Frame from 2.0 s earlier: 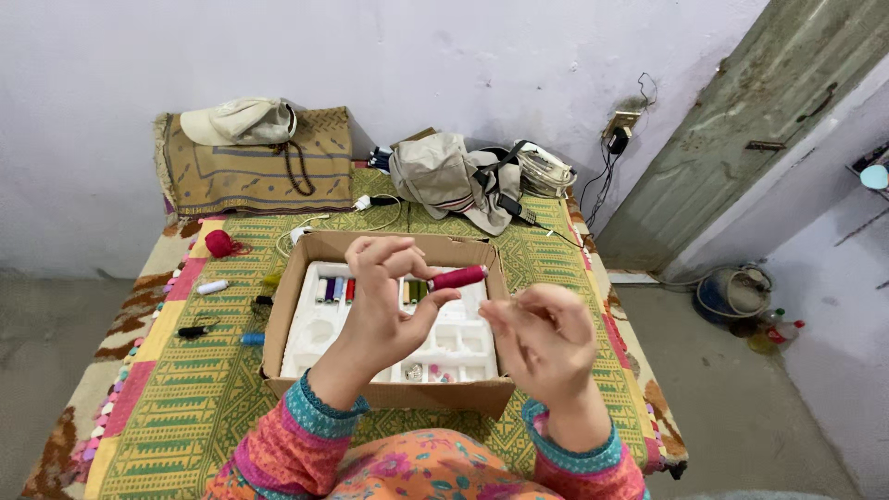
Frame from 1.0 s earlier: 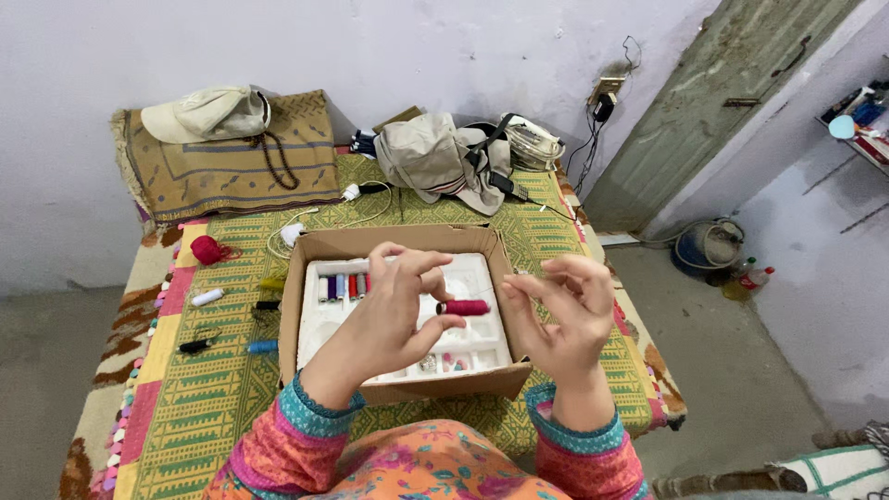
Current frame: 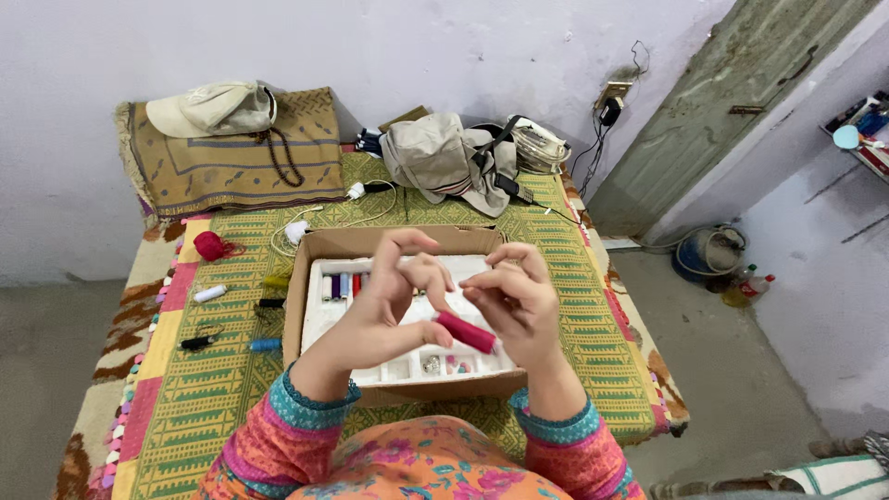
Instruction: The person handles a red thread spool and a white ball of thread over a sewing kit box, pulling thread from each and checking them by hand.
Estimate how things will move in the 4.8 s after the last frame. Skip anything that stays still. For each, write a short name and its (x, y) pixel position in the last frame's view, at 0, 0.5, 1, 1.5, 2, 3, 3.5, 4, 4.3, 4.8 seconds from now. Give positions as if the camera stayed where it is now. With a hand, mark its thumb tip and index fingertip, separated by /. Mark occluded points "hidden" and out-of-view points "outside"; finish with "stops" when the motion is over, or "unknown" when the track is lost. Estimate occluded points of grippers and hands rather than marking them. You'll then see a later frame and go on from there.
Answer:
dark red thread spool: (465, 332) (463, 282) (455, 282) (482, 322) (452, 258) (471, 299) (452, 264) (488, 345) (483, 305) (461, 259)
left hand: (453, 341)/(437, 247) (456, 297)/(431, 263) (445, 297)/(394, 222) (467, 331)/(456, 276) (451, 275)/(391, 233) (466, 309)/(457, 257) (443, 284)/(382, 224) (474, 356)/(463, 270) (479, 321)/(470, 261) (452, 276)/(393, 225)
right hand: (467, 294)/(469, 286) (488, 292)/(494, 285) (462, 309)/(465, 299) (514, 277)/(516, 269) (471, 309)/(476, 302) (513, 284)/(521, 278) (464, 325)/(467, 315) (493, 298)/(495, 287) (512, 288)/(521, 278) (473, 311)/(479, 302)

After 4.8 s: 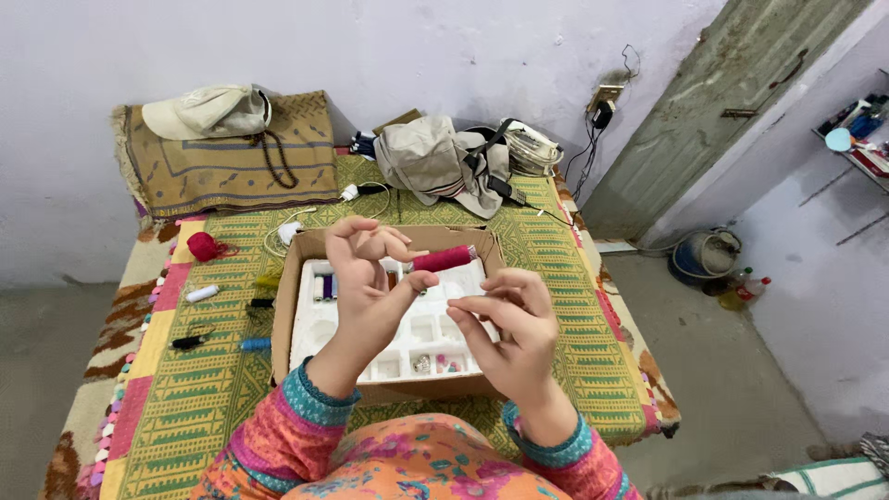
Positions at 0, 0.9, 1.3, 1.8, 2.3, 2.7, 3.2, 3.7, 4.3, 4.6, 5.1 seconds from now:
dark red thread spool: (444, 258) (470, 301) (468, 288) (452, 268) (441, 294) (434, 299) (407, 279) stops
left hand: (435, 275)/(378, 224) (451, 305)/(422, 251) (441, 287)/(435, 273) (384, 266)/(365, 254) (354, 285)/(335, 276) (351, 290)/(332, 282) (307, 302)/(279, 293) (203, 280)/(179, 274) (150, 291)/(148, 283) (129, 301)/(131, 294) (112, 309)/(112, 303)
right hand: (456, 309)/(461, 301) (454, 321)/(501, 258) (459, 307)/(497, 254) (449, 285)/(476, 250) (441, 311)/(460, 278) (442, 318)/(452, 276) (425, 294)/(444, 248) (376, 259)/(395, 229) (304, 268)/(306, 242) (321, 252)/(323, 224) (315, 250)/(316, 219)

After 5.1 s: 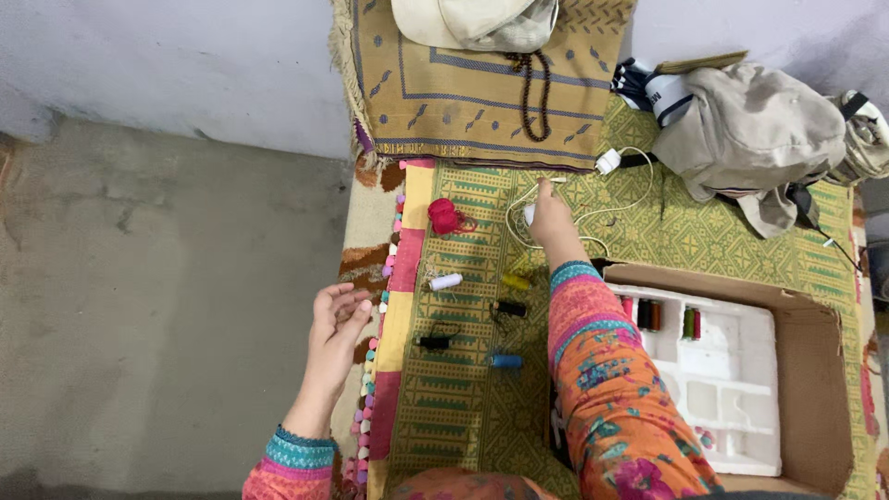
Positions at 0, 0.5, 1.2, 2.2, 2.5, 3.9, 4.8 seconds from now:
white ball of thread: (533, 214) (548, 196) (885, 434) outside outside outside outside
left hand: (365, 305)/(353, 285) (379, 321)/(370, 303) (656, 341)/(655, 294) outside outside outside outside
right hand: (538, 222)/(547, 179) (533, 208)/(568, 154) (729, 361)/(810, 220) outside outside outside outside

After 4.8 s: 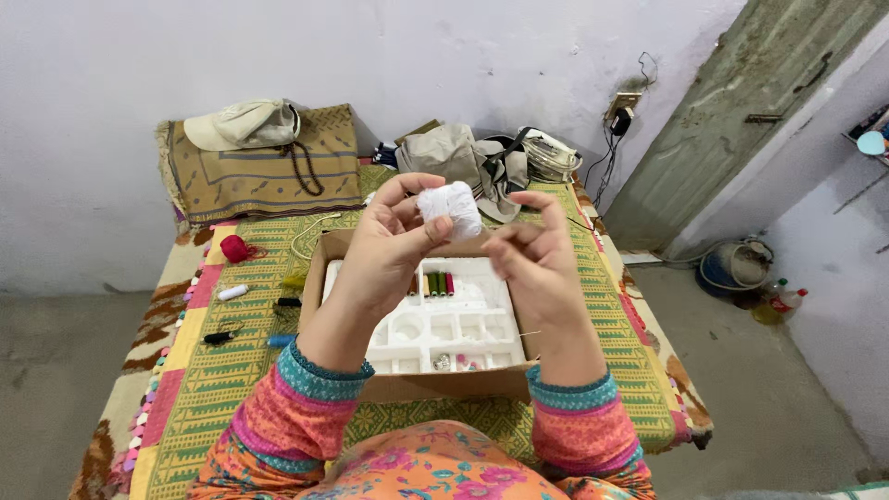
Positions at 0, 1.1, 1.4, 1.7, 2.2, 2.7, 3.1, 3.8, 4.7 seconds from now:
white ball of thread: (449, 211) (400, 180) (404, 177) (447, 207) (499, 260) (499, 247) (452, 219) (469, 264) (412, 213)
left hand: (447, 220)/(442, 185) (380, 179)/(382, 164) (401, 184)/(381, 164) (451, 228)/(438, 197) (491, 282)/(502, 246) (502, 275)/(467, 208) (462, 241)/(407, 194) (473, 294)/(461, 221) (418, 240)/(372, 182)
right hand: (494, 242)/(513, 194) (525, 241)/(545, 209) (497, 270)/(515, 243) (502, 269)/(517, 260) (536, 236)/(571, 231) (520, 231)/(568, 195) (484, 271)/(520, 223) (487, 261)/(506, 227) (445, 263)/(484, 221)

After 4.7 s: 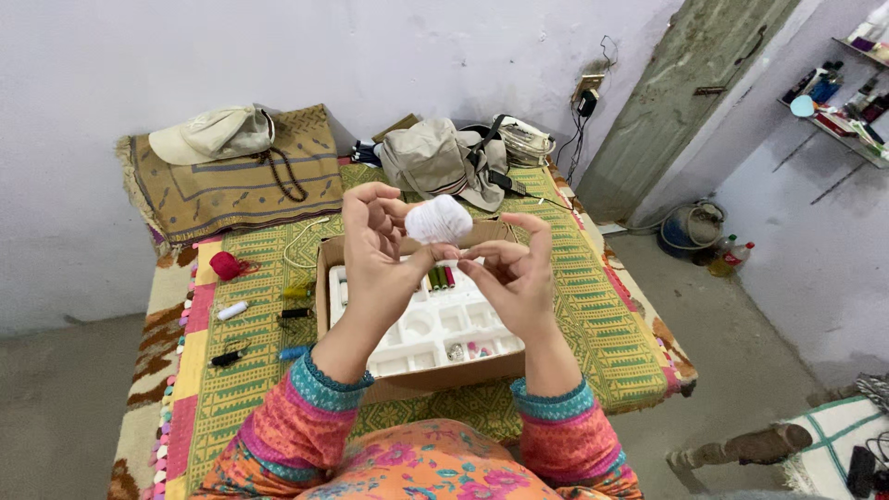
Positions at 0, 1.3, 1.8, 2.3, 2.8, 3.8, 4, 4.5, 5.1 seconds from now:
white ball of thread: (439, 221) (463, 240) (436, 223) (474, 267) (466, 255) (463, 257) (478, 276) (446, 237) (441, 236)
left hand: (447, 247)/(397, 195) (468, 273)/(416, 195) (448, 249)/(394, 182) (476, 295)/(450, 213) (471, 289)/(425, 202) (460, 280)/(444, 212) (472, 297)/(453, 220) (449, 266)/(386, 194) (446, 261)/(419, 201)
right hand: (468, 264)/(503, 221) (481, 252)/(509, 203) (473, 266)/(501, 232) (499, 244)/(514, 227) (490, 244)/(524, 204) (495, 251)/(523, 235) (504, 239)/(553, 208) (476, 256)/(512, 209) (478, 270)/(507, 232)

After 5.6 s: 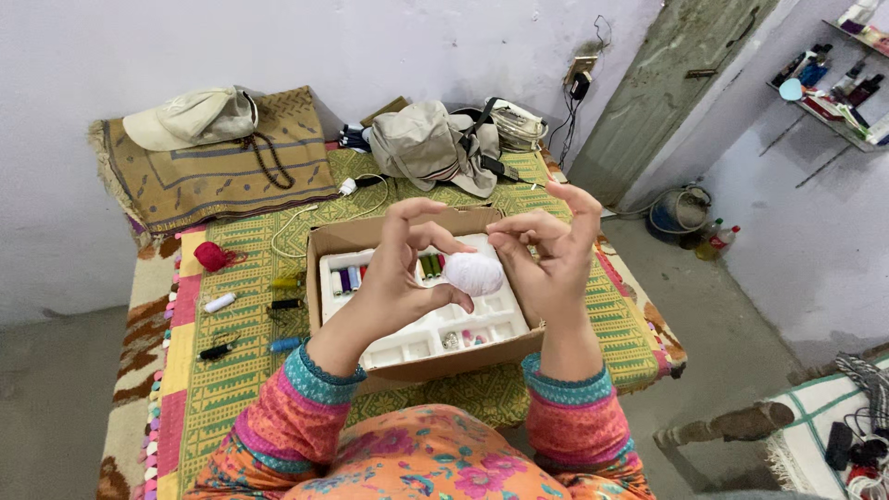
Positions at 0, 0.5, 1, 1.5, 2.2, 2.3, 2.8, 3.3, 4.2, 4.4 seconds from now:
white ball of thread: (474, 274) (406, 202) (451, 248) (476, 278) (424, 216) (427, 219) (466, 274) (466, 259) (445, 232) (428, 223)
left hand: (465, 300)/(442, 209) (423, 230)/(342, 178) (447, 266)/(436, 206) (474, 313)/(446, 212) (428, 237)/(375, 186) (434, 244)/(382, 190) (457, 299)/(447, 217) (470, 289)/(419, 187) (449, 262)/(386, 175) (434, 255)/(368, 171)
right hand: (495, 232)/(549, 185) (444, 254)/(482, 208) (480, 258)/(502, 222) (498, 244)/(552, 198) (449, 271)/(487, 214) (458, 267)/(500, 211) (491, 249)/(544, 199) (471, 262)/(497, 204) (447, 283)/(467, 233) (463, 272)/(483, 229)

